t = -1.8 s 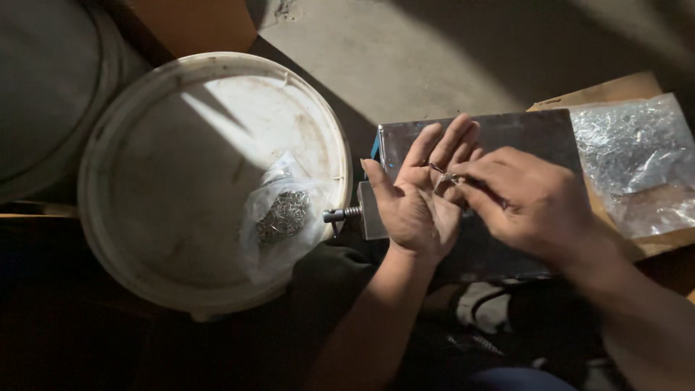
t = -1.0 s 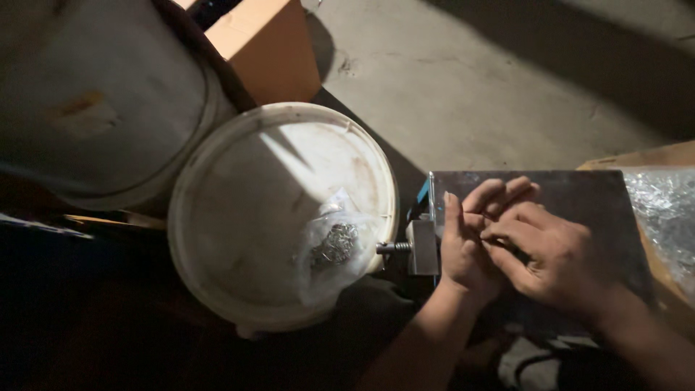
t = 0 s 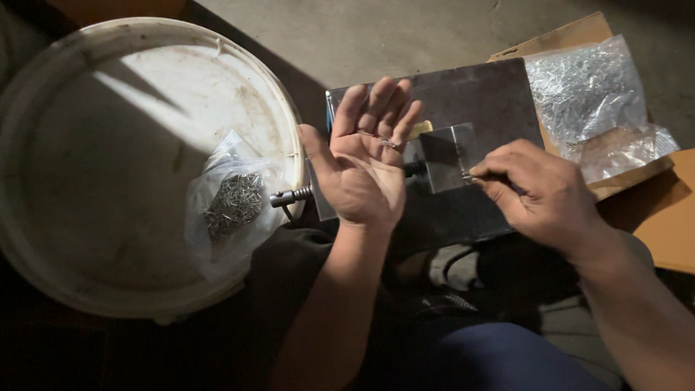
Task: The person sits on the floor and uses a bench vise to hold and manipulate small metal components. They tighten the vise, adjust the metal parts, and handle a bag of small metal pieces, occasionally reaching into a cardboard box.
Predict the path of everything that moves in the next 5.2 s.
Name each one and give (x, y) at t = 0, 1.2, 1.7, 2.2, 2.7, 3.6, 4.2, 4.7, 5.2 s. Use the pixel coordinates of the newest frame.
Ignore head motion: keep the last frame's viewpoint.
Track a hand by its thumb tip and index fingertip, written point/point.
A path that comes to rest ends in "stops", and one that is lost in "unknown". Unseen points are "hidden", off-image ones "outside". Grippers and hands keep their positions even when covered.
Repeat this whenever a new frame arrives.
handful of small metal pins: (382, 140) (405, 147) (401, 147) (398, 146) (404, 144) (428, 131) (422, 131) (426, 132) (410, 132)
small metal pin: hidden (419, 109) (425, 118) (484, 179) (482, 175) hidden hidden hidden hidden
small metal pin: hidden hidden hidden hidden hidden hidden hidden (459, 103) (504, 149)
left hand: (296, 133)/(365, 96) (390, 114)/(401, 110) (413, 118)/(419, 127) (308, 128)/(381, 94) (308, 132)/(388, 94) (329, 120)/(407, 68) (341, 109)/(417, 62) (338, 104)/(409, 63) (329, 108)/(388, 70)
right hand: (476, 184)/(480, 170) (450, 137)/(437, 98) (436, 127)/(439, 106) (499, 186)/(501, 175) (495, 186)/(496, 175) (446, 146)/(444, 124) (431, 148)/(427, 128) (462, 113)/(452, 110) (517, 150)/(513, 136)

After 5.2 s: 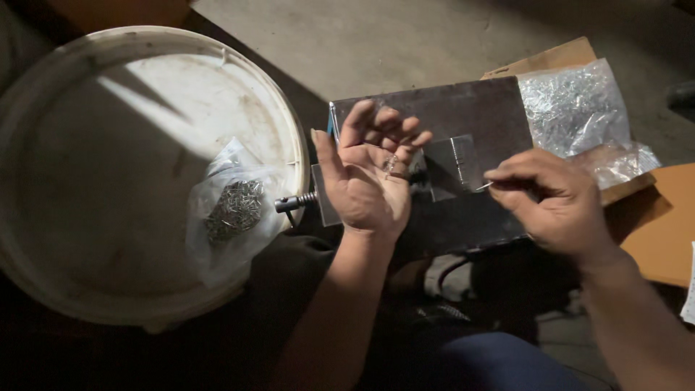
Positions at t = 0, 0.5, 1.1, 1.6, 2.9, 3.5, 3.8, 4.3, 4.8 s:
small metal pin: (482, 187) (472, 192) (467, 190) hidden hidden hidden hidden hidden hidden
small metal pin: hidden hidden hidden hidden (423, 138) (468, 188) (467, 188) (465, 188) hidden
left hand: (310, 139)/(369, 106) (299, 150)/(364, 103) (304, 150)/(369, 108) (308, 143)/(376, 95) (404, 140)/(409, 146) (301, 145)/(371, 113) stops
right hand: (495, 188)/(491, 175) (478, 197)/(483, 176) (474, 199)/(474, 178) (459, 187)/(462, 167) (429, 139)/(431, 132) (478, 192)/(485, 184) (474, 194)/(478, 184) (473, 195)/(477, 185) (422, 195)/(425, 175)

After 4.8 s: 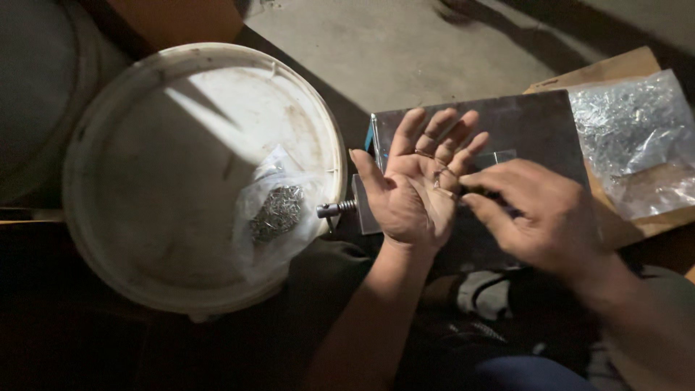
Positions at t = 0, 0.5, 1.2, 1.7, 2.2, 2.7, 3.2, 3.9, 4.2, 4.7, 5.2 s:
handful of small metal pins: (438, 175) (440, 177) (421, 175) (421, 173) (423, 175) (427, 175) (441, 171) (445, 165) (446, 167) hidden hidden
small metal pin: hidden hidden hidden hidden hidden hidden hidden (452, 175) (452, 162) (468, 148) (523, 213)
left hand: (350, 152)/(423, 116) (353, 151)/(427, 119) (339, 156)/(402, 120) (339, 158)/(400, 116) (340, 158)/(403, 117) (344, 159)/(413, 117) (350, 155)/(431, 105) (354, 156)/(436, 106) (398, 143)/(438, 119) (449, 143)/(458, 157) (349, 151)/(420, 121)
right hand: (468, 202)/(472, 182) (457, 214)/(452, 191) (535, 215)/(539, 210) (529, 215)/(533, 209) (525, 214)/(529, 208) (517, 214)/(521, 205) (509, 195)/(513, 178) (459, 183)/(465, 166) (461, 171)/(467, 154) (477, 150)/(480, 142) (534, 214)/(540, 207)

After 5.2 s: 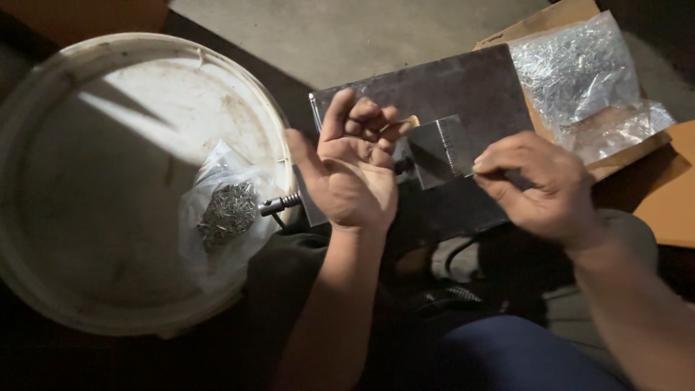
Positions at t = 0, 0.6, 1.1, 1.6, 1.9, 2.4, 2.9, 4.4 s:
handful of small metal pins: hidden (352, 135) (353, 134) (367, 131) (362, 139) hidden hidden hidden
left hand: (284, 137)/(352, 94) (275, 145)/(342, 94) (283, 139)/(347, 90) (285, 141)/(364, 91) (300, 129)/(360, 91) (490, 166)/(497, 149) (471, 121)/(462, 96) (457, 195)/(393, 99)
right hand: (480, 174)/(484, 167) (473, 181)/(476, 172) (471, 178)/(473, 169) (469, 162)/(479, 152) (531, 160)/(532, 154) (555, 199)/(522, 197) (528, 247)/(507, 241) (502, 148)/(505, 141)

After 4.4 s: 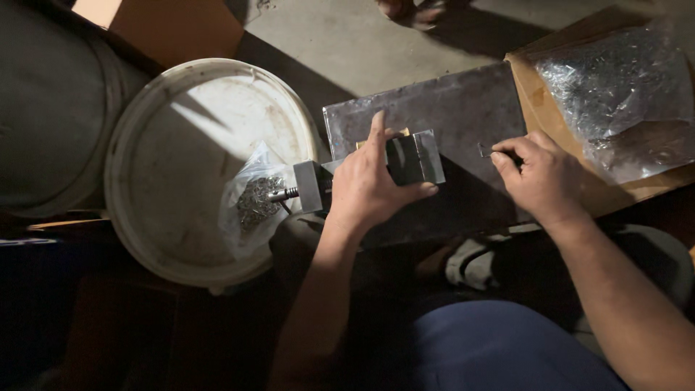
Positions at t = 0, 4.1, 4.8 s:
right hand: (494, 156)/(498, 150) (563, 227)/(593, 200) (412, 208)/(411, 129)

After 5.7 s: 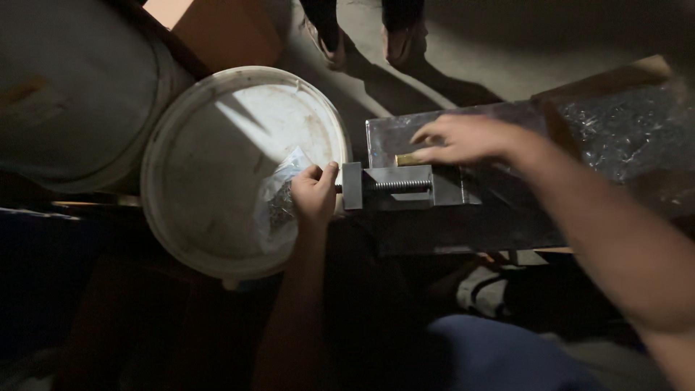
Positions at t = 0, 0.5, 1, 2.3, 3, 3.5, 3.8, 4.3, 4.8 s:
short brass rod: (415, 159) (427, 146) (544, 146) (481, 123) (481, 147) (482, 148) (482, 178) (505, 185) (473, 175)
left hand: (333, 164)/(327, 186) (336, 162)/(329, 184) (464, 214)/(421, 151) (452, 206)/(431, 163) (450, 210)/(430, 164) (443, 210)/(431, 161) (444, 211)/(430, 161) (443, 208)/(432, 160) (443, 214)/(428, 163)
right hand: (419, 158)/(419, 141) (398, 140)/(410, 134) (596, 110)/(529, 153) (495, 94)/(494, 132) (501, 133)/(496, 156) (482, 128)/(485, 159) (475, 164)/(481, 190) (513, 175)/(510, 205) (468, 165)/(474, 191)

